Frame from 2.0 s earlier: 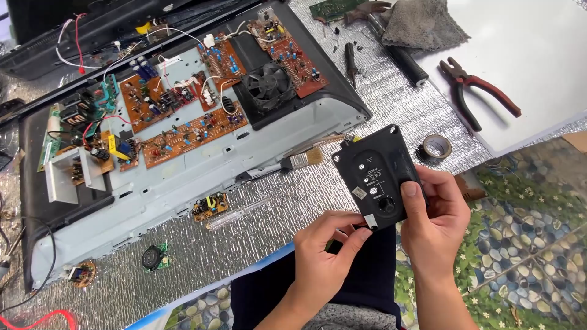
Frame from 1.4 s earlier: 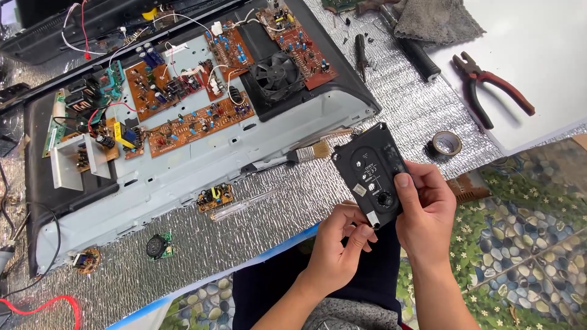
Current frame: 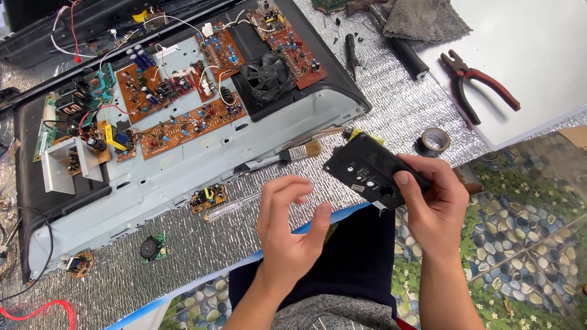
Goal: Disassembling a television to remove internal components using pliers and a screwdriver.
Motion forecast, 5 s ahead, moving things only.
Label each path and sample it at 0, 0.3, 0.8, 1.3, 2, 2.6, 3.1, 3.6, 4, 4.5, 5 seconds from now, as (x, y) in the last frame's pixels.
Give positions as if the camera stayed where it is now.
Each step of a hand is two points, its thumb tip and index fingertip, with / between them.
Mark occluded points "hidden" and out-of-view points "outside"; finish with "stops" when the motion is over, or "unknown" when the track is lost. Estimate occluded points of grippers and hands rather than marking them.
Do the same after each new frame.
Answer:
black plastic control panel with knob: (369, 171) (379, 149) (333, 99) (292, 80) (337, 63) (351, 39) (368, 7) (365, 9) (370, 16) (368, 25) (371, 24)
yellow lighter: (365, 137) (365, 137) (365, 137) (365, 137) (370, 157) (380, 104) (376, 76) (379, 60) (383, 62) (384, 74) (382, 76)
left hand: (329, 203)/(312, 189) (364, 155)/(363, 139) (317, 113)/(316, 100) (279, 93)/(275, 83) (320, 76)/(320, 67) (333, 54)/(332, 42) (353, 27)/(348, 11) (349, 33)/(342, 17) (353, 36)/(348, 19) (357, 36)/(350, 21) (358, 39)/(351, 24)
right hand: (400, 175)/(403, 159) (382, 158)/(383, 141) (416, 154)/(438, 118) (421, 129)/(425, 117) (379, 115)/(378, 115) (369, 118)/(368, 96) (381, 72)/(366, 103) (383, 61)/(371, 88) (390, 57)/(379, 90) (387, 74)/(377, 93) (386, 73)/(374, 95)

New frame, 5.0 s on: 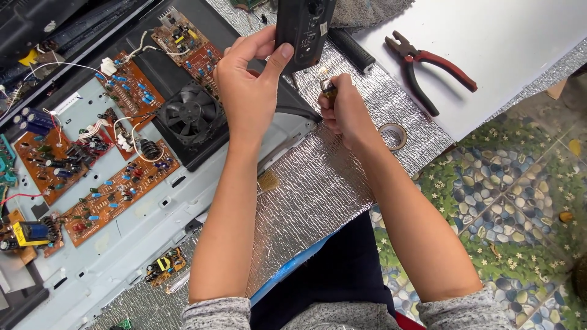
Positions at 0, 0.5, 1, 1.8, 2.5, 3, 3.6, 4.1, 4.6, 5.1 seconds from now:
black plastic control panel with knob: (305, 27) (308, 24) (310, 22) (300, 20) (339, 56) (330, 57) (326, 40) (319, 34) (325, 36) (328, 38)
yellow lighter: (329, 93) (329, 89) (329, 91) (330, 152) (316, 171) (317, 170) stops
pliers with red and black handles: (415, 57) (415, 57) (415, 57) (415, 57) (415, 57) (415, 57) (415, 57) (408, 64) (392, 96) (387, 95)
left hand: (292, 50)/(279, 31) (293, 49)/(282, 30) (294, 51)/(283, 32) (286, 48)/(273, 25) (320, 70)/(317, 57) (313, 71)/(308, 61) (305, 69)/(301, 49) (300, 63)/(297, 44) (302, 65)/(299, 45) (304, 66)/(297, 46)
right hand: (337, 75)/(327, 104) (336, 74)/(327, 101) (339, 74)/(326, 102) (326, 153)/(324, 150) (313, 178)/(312, 161) (324, 171)/(323, 158) (402, 91)/(439, 75) (408, 87)/(417, 75) (404, 128)/(418, 114) (400, 128)/(419, 117)

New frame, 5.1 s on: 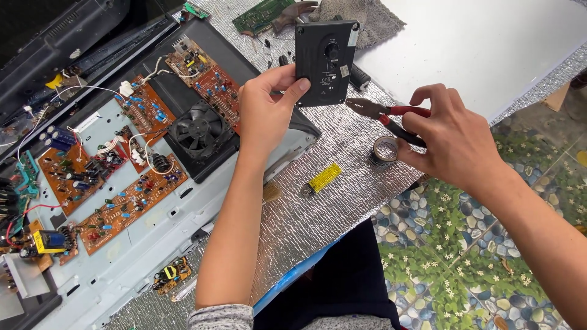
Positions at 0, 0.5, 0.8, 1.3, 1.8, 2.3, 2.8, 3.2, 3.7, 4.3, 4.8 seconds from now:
black plastic control panel with knob: (326, 63) (321, 64) (323, 66) (324, 67) (326, 66) (339, 74) (342, 84) (334, 82) (337, 85) (330, 84) (319, 75)
pliers with red and black handles: (383, 113) (398, 98) (393, 100) (390, 110) (382, 114) (368, 115) (363, 116) (363, 117) (366, 116) (367, 118) (374, 110)
left hand: (305, 87)/(299, 70) (302, 87)/(297, 70) (301, 88)/(295, 71) (301, 89)/(298, 71) (304, 89)/(302, 71) (317, 97)/(315, 79) (323, 94)/(318, 86) (316, 101)/(314, 84) (318, 105)/(317, 91) (315, 104)/(313, 93) (310, 95)/(306, 94)
right hand: (396, 143)/(414, 132) (410, 113)/(422, 113) (414, 126)/(415, 111) (413, 124)/(416, 114) (409, 139)/(405, 107) (394, 141)/(390, 101) (392, 140)/(387, 121) (394, 145)/(401, 136) (397, 121)/(392, 104) (392, 128)/(398, 107) (381, 125)/(405, 104)

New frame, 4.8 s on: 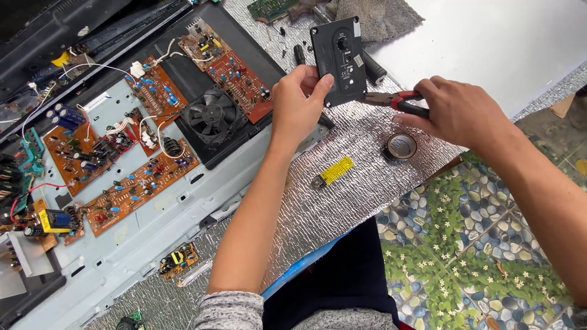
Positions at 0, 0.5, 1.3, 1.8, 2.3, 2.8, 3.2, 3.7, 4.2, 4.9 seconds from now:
black plastic control panel with knob: (339, 61) (338, 51) (278, 31) (299, 69) (264, 86) (257, 138) (253, 154) (253, 162) (290, 160) (285, 162)
pliers with red and black handles: (394, 101) (401, 85) (439, 24) (409, 84) (397, 50) (351, 38) (353, 34) (380, 7) (490, 69) (330, 187)
left hand: (328, 81)/(324, 81) (346, 74)/(341, 64) (292, 28)/(292, 26) (290, 80)/(298, 65) (254, 96)/(262, 79) (247, 151)/(255, 127) (241, 166)/(252, 143) (243, 178)/(252, 153) (266, 151)/(275, 118) (267, 147)/(279, 120)
right hand: (397, 117)/(422, 97) (402, 96)/(423, 95) (433, 32)/(447, 67) (409, 103)/(430, 71) (408, 72)/(410, 62) (363, 45)/(384, 40) (357, 38)/(383, 41) (391, 11)/(409, 17) (480, 101)/(470, 81) (335, 215)/(313, 184)

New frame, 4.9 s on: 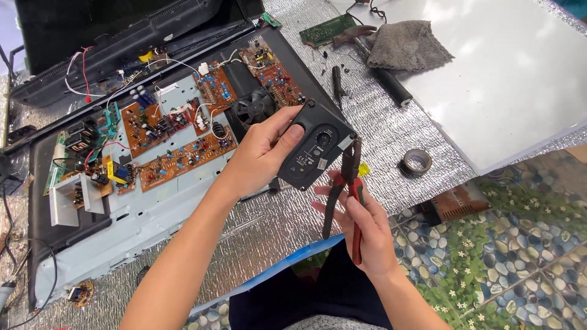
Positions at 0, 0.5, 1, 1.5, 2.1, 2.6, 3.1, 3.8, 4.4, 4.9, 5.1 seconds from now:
black plastic control panel with knob: (314, 145) (314, 147) (316, 155) (322, 160) (357, 114) (346, 120) (342, 116) (358, 117) (330, 120) (335, 137) (336, 139)
pliers with red and black handles: (349, 177) (350, 178) (349, 179) (356, 171) (436, 75) (417, 109) (408, 121) (389, 116) (402, 99) (407, 100) (398, 104)
left hand: (302, 129)/(313, 113) (301, 132)/(311, 116) (309, 150)/(316, 128) (315, 148)/(317, 139) (357, 97)/(346, 111) (342, 100)/(336, 117) (336, 91)/(332, 114) (360, 108)/(343, 118) (332, 101)/(321, 118) (333, 116)/(324, 137) (336, 119)/(326, 139)
right hand: (351, 200)/(335, 175) (350, 204)/(335, 174) (347, 201)/(334, 175) (342, 185)/(356, 165) (427, 92)/(433, 96) (415, 130)/(403, 121) (403, 143)/(392, 121) (385, 127)/(376, 126) (394, 111)/(392, 114) (377, 120)/(382, 112) (374, 119)/(377, 117)

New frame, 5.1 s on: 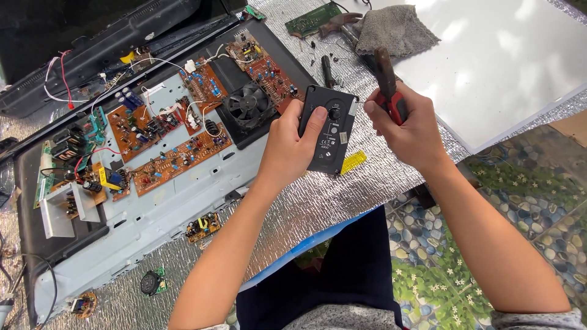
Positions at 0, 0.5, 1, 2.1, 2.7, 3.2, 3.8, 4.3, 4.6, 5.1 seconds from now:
black plastic control panel with knob: (328, 129) (332, 127) (297, 140) (195, 255) (228, 276) (233, 281) (258, 244) (232, 256) (226, 272) (236, 297)
pliers with red and black handles: (389, 90) (397, 91) (406, 53) (445, 75) (445, 75) hidden hidden hidden hidden hidden
left hand: (327, 109)/(318, 130) (332, 111)/(316, 123) (290, 125)/(284, 136) (168, 262)/(176, 248) (207, 276)/(216, 264) (207, 282)/(221, 269) (220, 277)/(178, 259) (223, 259)/(209, 258) (210, 271)/(203, 265) (222, 280)/(225, 263)
right hand: (366, 107)/(368, 104) (372, 100)/(374, 103) (382, 69)/(385, 74) (389, 112)/(389, 104) (384, 141)/(391, 138) (321, 178)/(309, 151) (287, 235)/(280, 228) (267, 275)/(249, 257) (265, 292)/(251, 263) (243, 290)/(241, 270)

